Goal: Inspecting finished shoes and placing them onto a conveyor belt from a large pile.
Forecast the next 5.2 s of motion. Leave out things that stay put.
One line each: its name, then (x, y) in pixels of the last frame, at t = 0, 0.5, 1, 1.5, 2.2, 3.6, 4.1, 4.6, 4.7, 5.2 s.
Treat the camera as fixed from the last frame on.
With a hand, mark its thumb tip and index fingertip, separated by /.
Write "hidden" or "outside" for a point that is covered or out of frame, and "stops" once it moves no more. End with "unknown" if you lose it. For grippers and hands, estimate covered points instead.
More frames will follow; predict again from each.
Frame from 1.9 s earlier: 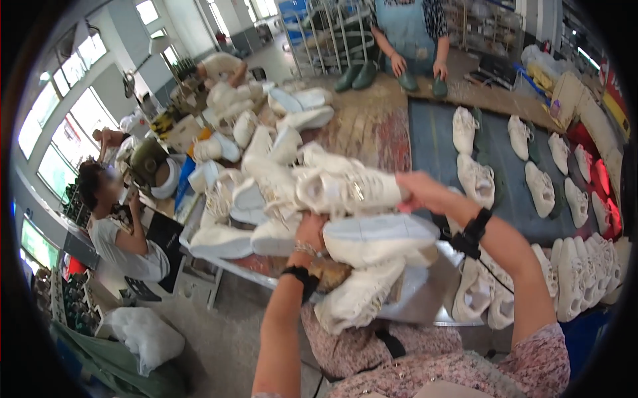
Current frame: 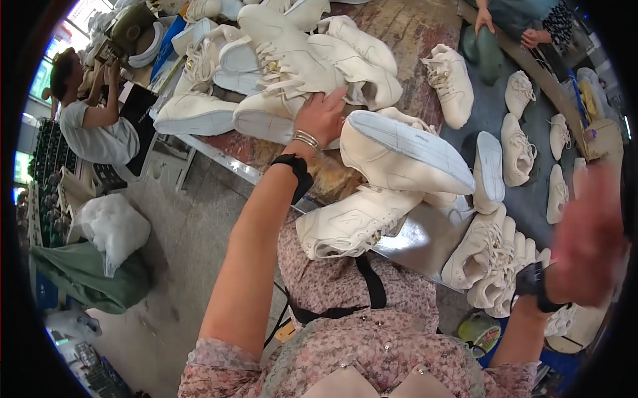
cream lace-up sneaker: (451, 85) (451, 85) (451, 85) (451, 85) (451, 85) (451, 85) (451, 85) (440, 84) (452, 81) (462, 109)
cream lace-up sneaker: (488, 171) (488, 171) (488, 171) (470, 160) (484, 134) (459, 28) (466, 50) (477, 54) stops
cream lace-up sneaker: (354, 221) (340, 217) (354, 210) (348, 204) stops
left hand: (340, 119)/(341, 105) (333, 124)/(334, 106) (325, 126)/(328, 114) (323, 126)/(322, 115) (322, 125)/(321, 117) (313, 147)/(317, 140) (310, 146)/(314, 137) (322, 136)/(324, 122) (327, 133)/(328, 120) (321, 134)/(325, 122)
right hand: (596, 262)/(602, 272) (347, 263)/(338, 223) (371, 242)/(371, 207) (486, 168)/(484, 181) (473, 155)/(486, 142) (462, 27)/(471, 20) (460, 45)/(481, 42) (440, 113)/(462, 91) (463, 103)/(477, 88) (472, 67)/(471, 66)

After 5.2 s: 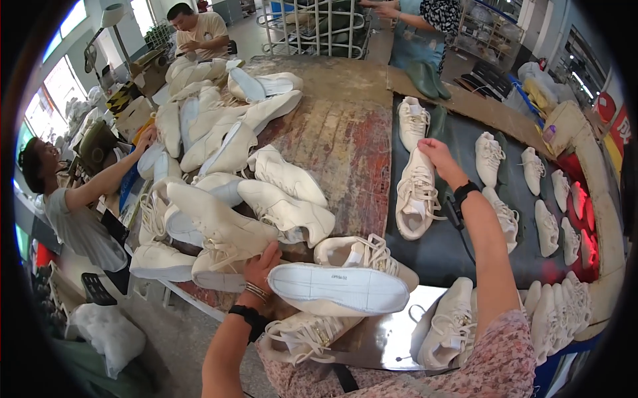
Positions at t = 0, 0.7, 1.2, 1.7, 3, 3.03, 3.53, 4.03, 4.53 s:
cream lace-up sneaker: (417, 194) (428, 214) stops
cream lace-up sneaker: (309, 336) (309, 336) (309, 336) (309, 336) (319, 319) (321, 319) (254, 277) (274, 267) (308, 291)
cream lace-up sneaker: (337, 290) (337, 290) (338, 276) (342, 272) (320, 268) (323, 266) (335, 279) (380, 291) (353, 313)
left hand: (278, 263)/(279, 252) (287, 259)/(287, 246) (291, 252)/(291, 239) (285, 266)/(282, 250) (277, 318)/(279, 297) (275, 319)/(279, 300) (231, 307)/(227, 291) (263, 305)/(250, 282) (282, 313)/(272, 290)
right hand: (418, 145)/(418, 143) (346, 272)/(333, 255) (320, 303)/(303, 295) (322, 299)/(304, 287) (331, 290)/(313, 259) (334, 290)/(318, 257) (346, 302)/(324, 275) (394, 298)/(379, 271) (361, 295)/(347, 276)

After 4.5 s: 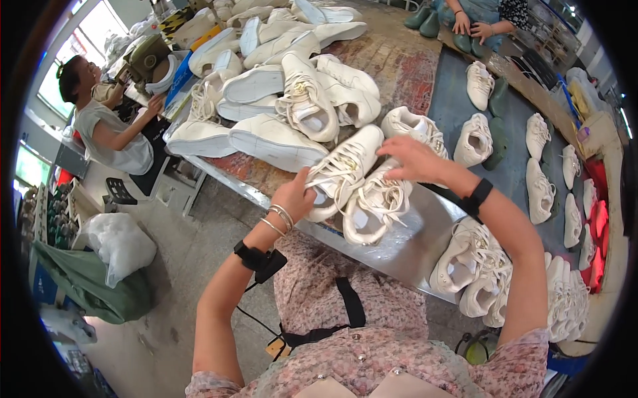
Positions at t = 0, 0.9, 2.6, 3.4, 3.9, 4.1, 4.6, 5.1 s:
cream lace-up sneaker: hidden hidden hidden (247, 18) (247, 18) (247, 18) (255, 12) outside
left hand: (311, 190)/(307, 169) (317, 109)/(311, 89) (320, 119)/(321, 101) (324, 109)/(326, 86) (212, 70)/(197, 51) (212, 69)/(199, 50) (226, 65)/(212, 53) (217, 57)/(204, 55)
right hand: (391, 183)/(381, 163) (363, 182)/(356, 165) (367, 173)/(359, 166) (382, 178)/(372, 170) (309, 32)/(307, 34) (276, 13)/(275, 13) (243, 22)/(248, 10) outside

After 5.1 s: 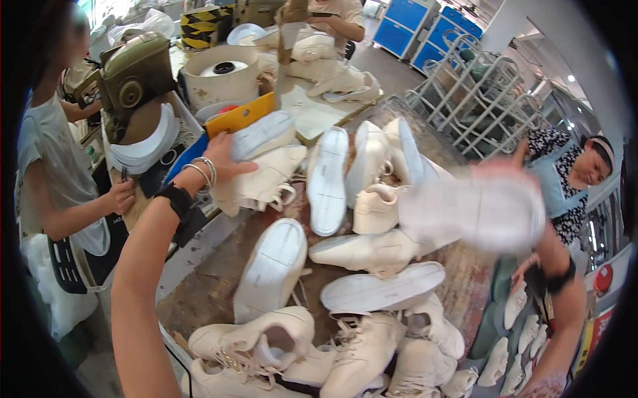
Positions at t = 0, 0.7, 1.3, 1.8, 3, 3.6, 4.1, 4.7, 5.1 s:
cream lace-up sneaker: (469, 211) (441, 233) (441, 233) hidden hidden hidden hidden hidden hidden
cream lace-up sneaker: (259, 136) (254, 158) (234, 128) (480, 264) hidden hidden hidden hidden hidden
pair of cream sneakers: (411, 151) (411, 150) (470, 157) (486, 330) hidden hidden hidden hidden hidden
cream lace-up sneaker: (264, 179) (264, 179) (264, 179) (264, 179) (285, 176) (294, 142) (481, 340) (476, 359) (470, 357)
cream lace-up sneaker: (327, 179) (327, 179) (327, 179) (327, 179) (324, 170) (348, 132) (514, 330) (474, 357) (474, 357)
cream lace-up sneaker: (369, 157) (369, 157) (369, 157) (369, 157) (357, 142) (389, 88) (532, 309) (489, 341) (491, 340)
cream lace-up sneaker: hidden hidden hidden hidden hidden hidden (388, 196) (388, 196) (369, 180)
left hand: (255, 169)/(228, 136) (261, 169)/(243, 136) (248, 157)/(240, 139) (479, 284)/(477, 237) (324, 168)/(281, 146) (330, 114)/(304, 126) (514, 347)/(487, 320) (497, 374)/(485, 335) (340, 207)/(326, 151)
right hand: (488, 211)/(481, 179) (406, 175)/(428, 141) (462, 152)/(467, 142) (499, 297)/(485, 305) (340, 155)/(367, 126) (369, 109)/(398, 70) (536, 306)/(549, 263) (494, 357)/(496, 335) (497, 384)/(494, 379)

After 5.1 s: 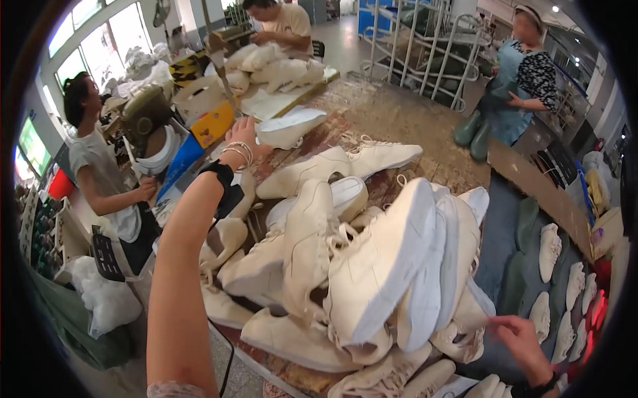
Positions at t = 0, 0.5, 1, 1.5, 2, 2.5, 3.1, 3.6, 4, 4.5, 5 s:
cream lace-up sneaker: (379, 261) (379, 261) (379, 261) (379, 261) (379, 261) (368, 272) (380, 248) (377, 261) (379, 259) (358, 257) (358, 263)
cream lace-up sneaker: (424, 279) (424, 279) (424, 279) (424, 279) (424, 279) (424, 279) (424, 279) (424, 279) (424, 279) (449, 290) (493, 309)
cream lace-up sneaker: (461, 257) (461, 257) (461, 257) (461, 257) (461, 257) (461, 257) (460, 249) (543, 219) (535, 230) (547, 265) (547, 265)
cream lace-up sneaker: (289, 128) (277, 133) (415, 382) (501, 343) (501, 279) (514, 295) stops
left hand: (269, 151)/(252, 119) (278, 146)/(255, 134) outside/(393, 372) outside (328, 345)/(305, 317) (382, 302)/(354, 294) (386, 309)/(371, 291) (373, 307)/(362, 313) (377, 305)/(366, 314) (370, 306)/(361, 306) (369, 373)/(397, 362)
right hand: (500, 330)/(494, 322) (506, 317)/(499, 313) outside (494, 376)/(507, 356) (488, 309)/(496, 292) (449, 338)/(449, 317) (443, 258)/(450, 247) (529, 235)/(530, 225) (517, 261)/(517, 250) (423, 342)/(450, 313) (536, 326)/(524, 314)

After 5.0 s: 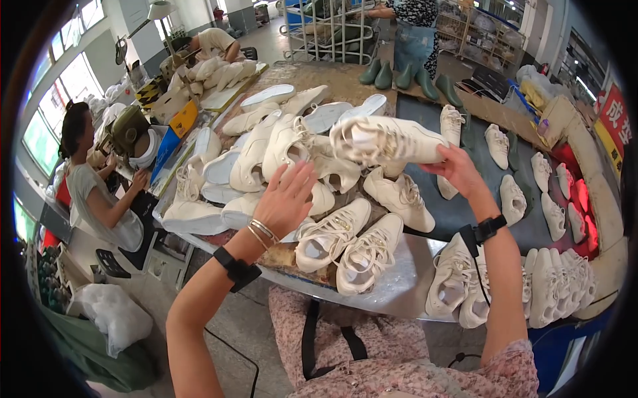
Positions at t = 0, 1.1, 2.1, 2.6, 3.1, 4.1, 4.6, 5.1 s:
cream lace-up sneaker: (401, 198) (401, 198) (401, 198) (401, 198) (413, 195) (404, 260) stops
cream lace-up sneaker: (389, 140) (396, 142) (362, 197) (376, 191) (376, 191) (368, 203) (378, 205) (378, 205)
left hand: (309, 204)/(317, 177) (296, 216)/(290, 196) (312, 203)/(315, 187) (293, 185)/(279, 164) (369, 242)/(383, 203) (362, 241)/(366, 207) (305, 154)/(299, 133) (297, 175)/(301, 153)
right hand: (442, 144)/(428, 144) (400, 141)/(408, 142) (376, 222)/(362, 226) (396, 222)/(398, 197) (404, 207)/(420, 179) (396, 290)/(401, 279) (408, 190)/(405, 184) (353, 131)/(341, 114)

